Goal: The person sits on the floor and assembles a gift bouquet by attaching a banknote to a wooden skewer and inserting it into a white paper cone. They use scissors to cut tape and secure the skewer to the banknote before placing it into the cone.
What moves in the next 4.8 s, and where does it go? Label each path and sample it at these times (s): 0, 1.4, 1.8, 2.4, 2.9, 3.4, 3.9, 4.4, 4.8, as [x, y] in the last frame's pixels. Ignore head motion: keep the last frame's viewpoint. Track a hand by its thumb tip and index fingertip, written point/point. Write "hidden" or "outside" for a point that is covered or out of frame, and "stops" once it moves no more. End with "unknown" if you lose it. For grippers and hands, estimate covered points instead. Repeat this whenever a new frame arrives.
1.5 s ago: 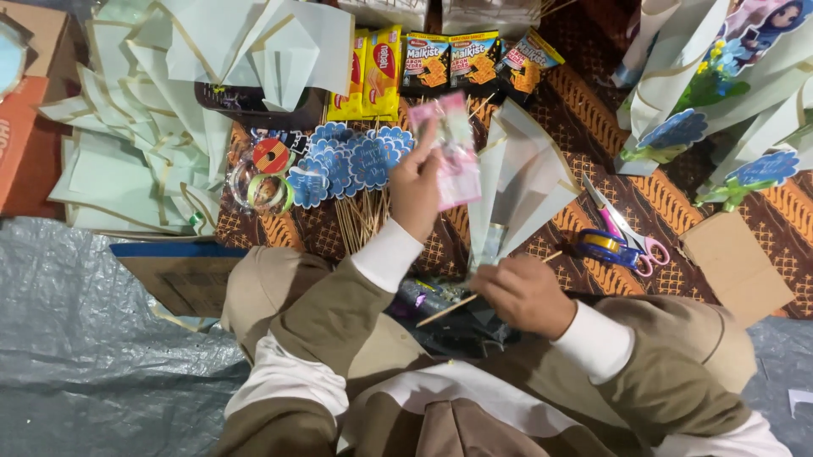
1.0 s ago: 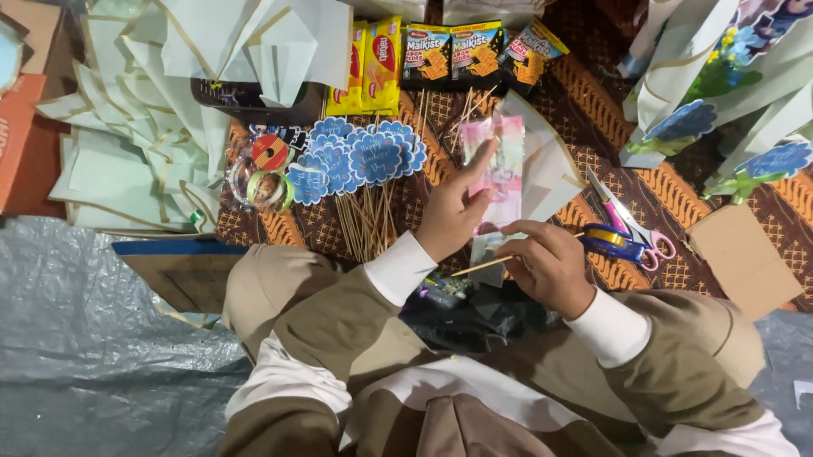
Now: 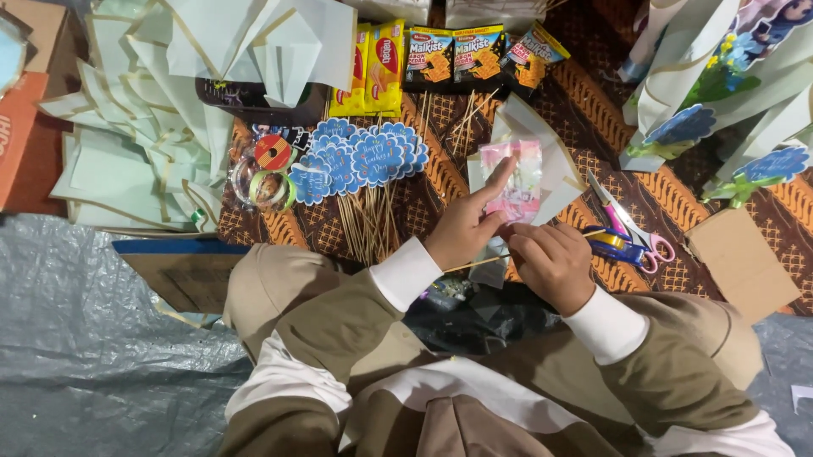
pink banknote in plastic sleeve: [511, 182] [524, 206] [513, 213] [505, 227] [432, 184] [470, 174] [448, 175] stops
wooden skewer: [502, 256] [522, 228] [507, 251] [499, 269] [522, 278] [568, 210] [528, 248] [542, 229] [534, 227]
left hand: [500, 217]/[513, 159] [509, 222]/[521, 217] [508, 215]/[512, 219] [499, 199]/[508, 211] [423, 146]/[432, 145] [462, 184]/[465, 154] [509, 214]/[511, 207] [502, 208]/[511, 199] [506, 224]/[523, 209]
right hand: [513, 235]/[507, 238] [538, 211]/[540, 221] [523, 230]/[523, 243] [514, 227]/[515, 250] [504, 252]/[519, 266] [531, 227]/[532, 222] [516, 225]/[518, 224] [525, 227]/[528, 229] [523, 226]/[526, 224]

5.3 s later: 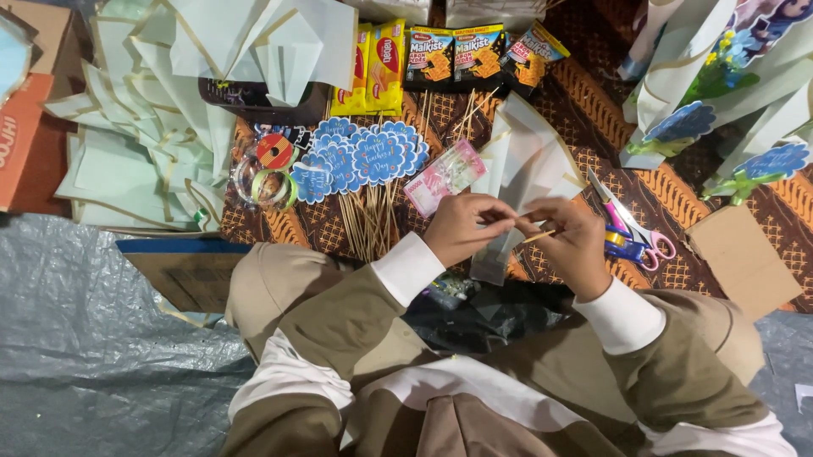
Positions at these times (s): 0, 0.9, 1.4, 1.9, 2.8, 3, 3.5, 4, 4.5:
pink banknote in plastic sleeve: [445, 176] [445, 176] [445, 176] [445, 176] [457, 182] [461, 178] [428, 169] [458, 156] [419, 179]
wooden skewer: [546, 235] [530, 227] [544, 251] [524, 284] [488, 343] [484, 336] [477, 335] [497, 279] [519, 219]
left hand: [509, 220]/[515, 214] [513, 222]/[502, 212] [513, 224]/[501, 213] [511, 244]/[499, 219] [440, 188]/[439, 164] [442, 184]/[439, 162] [434, 161]/[454, 140] [434, 150]/[442, 138] [402, 140]/[429, 150]
right hand: [518, 219]/[527, 207] [517, 219]/[517, 215] [519, 223]/[516, 221] [515, 244]/[514, 242] [467, 327]/[450, 314] [470, 325]/[455, 318] [462, 328]/[467, 326] [507, 244]/[476, 241] [522, 226]/[506, 216]

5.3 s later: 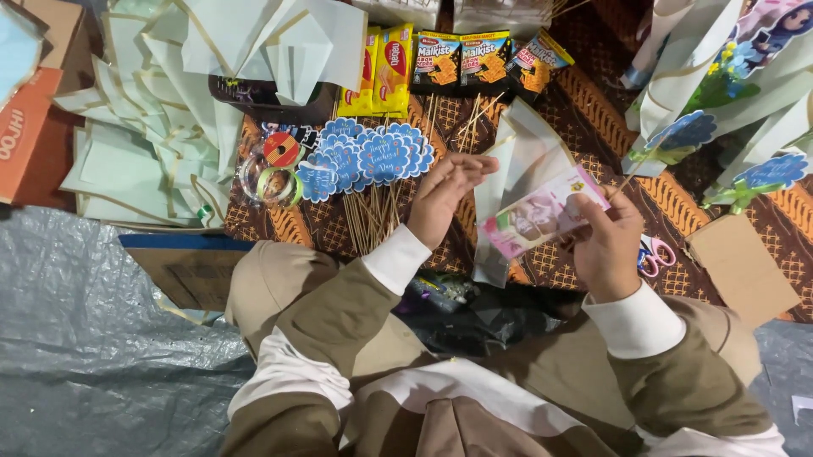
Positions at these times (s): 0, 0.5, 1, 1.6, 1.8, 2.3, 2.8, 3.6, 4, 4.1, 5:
pink banknote in plastic sleeve: [546, 212] [530, 220] [464, 161] [476, 164] [479, 164] [472, 158] [471, 156] [475, 156] [488, 170] stops
wooden skewer: [622, 184] [592, 200] [532, 208] [593, 183] [546, 214] [501, 215] [502, 215] [501, 222] [510, 246] stops
left hand: [460, 171]/[480, 169] [520, 256]/[517, 201] [466, 179]/[462, 165] [475, 179]/[474, 188] [470, 181]/[468, 189] [471, 169]/[471, 178] [486, 178]/[476, 200] [485, 182]/[474, 204] [501, 193]/[481, 218] [500, 197]/[481, 218] [506, 193]/[483, 220]
right hand: [578, 196]/[582, 196] [539, 216]/[551, 218] [545, 213]/[523, 215] [552, 207]/[535, 216] [534, 224]/[522, 240] [519, 239]/[496, 234] [513, 238]/[495, 235] [513, 236]/[511, 238] [503, 222]/[534, 215] stops

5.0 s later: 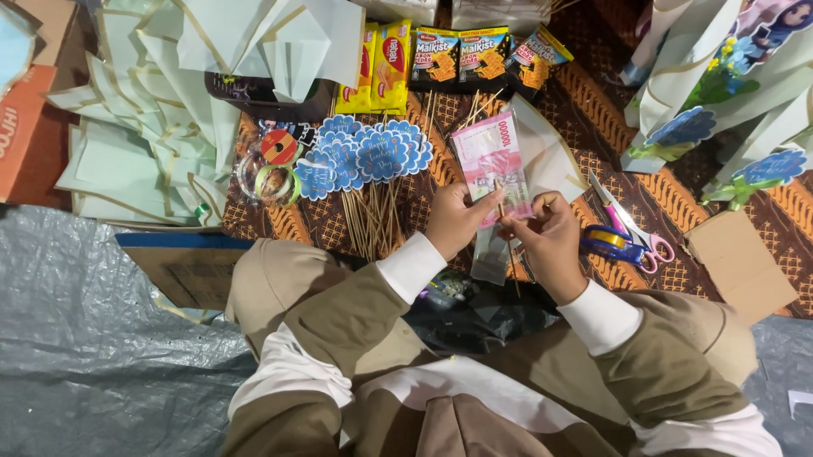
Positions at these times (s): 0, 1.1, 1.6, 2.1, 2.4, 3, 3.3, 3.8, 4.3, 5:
pink banknote in plastic sleeve: [493, 168] [540, 178] [650, 216] [641, 208] [641, 208] [639, 209] stops
wooden skewer: [508, 241] [545, 252] [643, 288] [634, 263] [634, 267] [632, 278] [626, 282] stops
left hand: [507, 192]/[484, 219] [546, 203]/[527, 219] [654, 238]/[630, 248] [643, 233]/[623, 236] [645, 233]/[622, 236] [640, 231]/[616, 241] [638, 236]/[616, 242] stops
right hand: [505, 218]/[533, 215] [630, 210]/[641, 204] [662, 281]/[657, 262] [644, 268]/[645, 253] [638, 268]/[643, 259] [636, 269]/[640, 262] [638, 266]/[642, 267] [644, 268]/[646, 271] [632, 270]/[634, 272] [633, 268]/[635, 266]

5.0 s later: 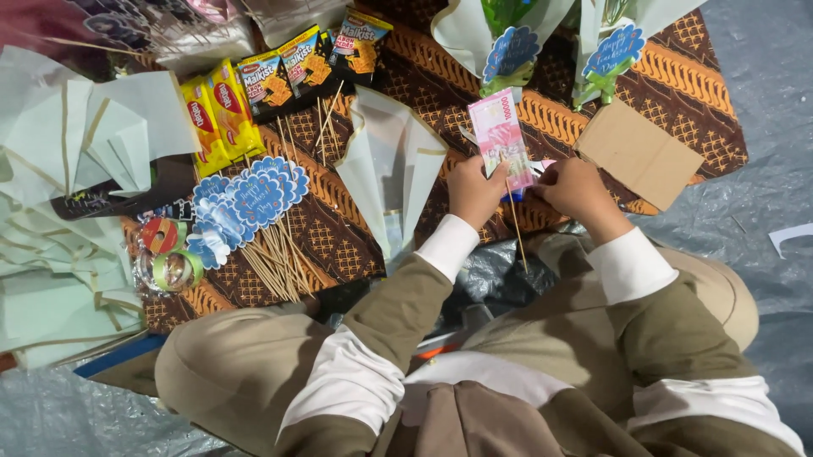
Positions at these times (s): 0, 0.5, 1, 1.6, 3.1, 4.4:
pink banknote in plastic sleeve: [502, 142] [511, 157] [512, 160] [509, 160] [502, 160] [497, 168]
wooden skewer: [514, 216] [506, 244] [501, 249] [500, 249] [502, 243] [497, 241]
left hand: [509, 168]/[496, 176] [505, 186]/[470, 124] [499, 196]/[467, 124] [497, 198]/[468, 123] [491, 179]/[491, 187] [488, 179]/[487, 173]
right hand: [537, 190]/[543, 185] [533, 184]/[520, 142] [525, 178]/[518, 161] [520, 174]/[515, 161] [506, 173]/[520, 156] [509, 183]/[529, 133]

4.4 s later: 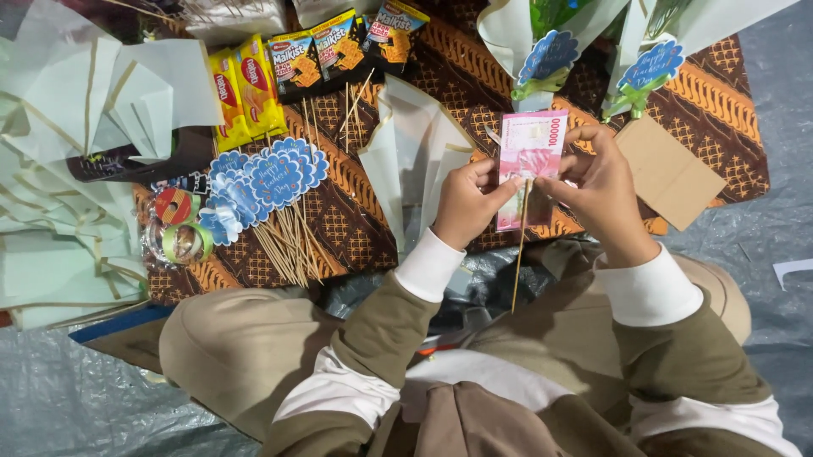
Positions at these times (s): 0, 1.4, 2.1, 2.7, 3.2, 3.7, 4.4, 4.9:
pink banknote in plastic sleeve: [530, 170] [532, 160] [533, 137] [539, 139] [539, 139] [539, 138] [534, 139] [544, 141]
wooden skewer: [521, 244] [508, 234] [541, 222] [540, 221] [539, 222] [538, 221] [534, 220] [532, 228]
left hand: [520, 180]/[519, 174] [521, 188]/[516, 171] [540, 157]/[523, 148] [541, 164]/[526, 153] [538, 164]/[525, 154] [540, 162]/[528, 158] [538, 160]/[525, 151] [540, 164]/[534, 156]
right hand: [540, 186]/[567, 138] [546, 175]/[567, 133] [566, 200]/[561, 176] [553, 205]/[562, 192] [559, 201]/[568, 198] [557, 201]/[561, 197] [589, 164]/[588, 153] [553, 193]/[556, 180]

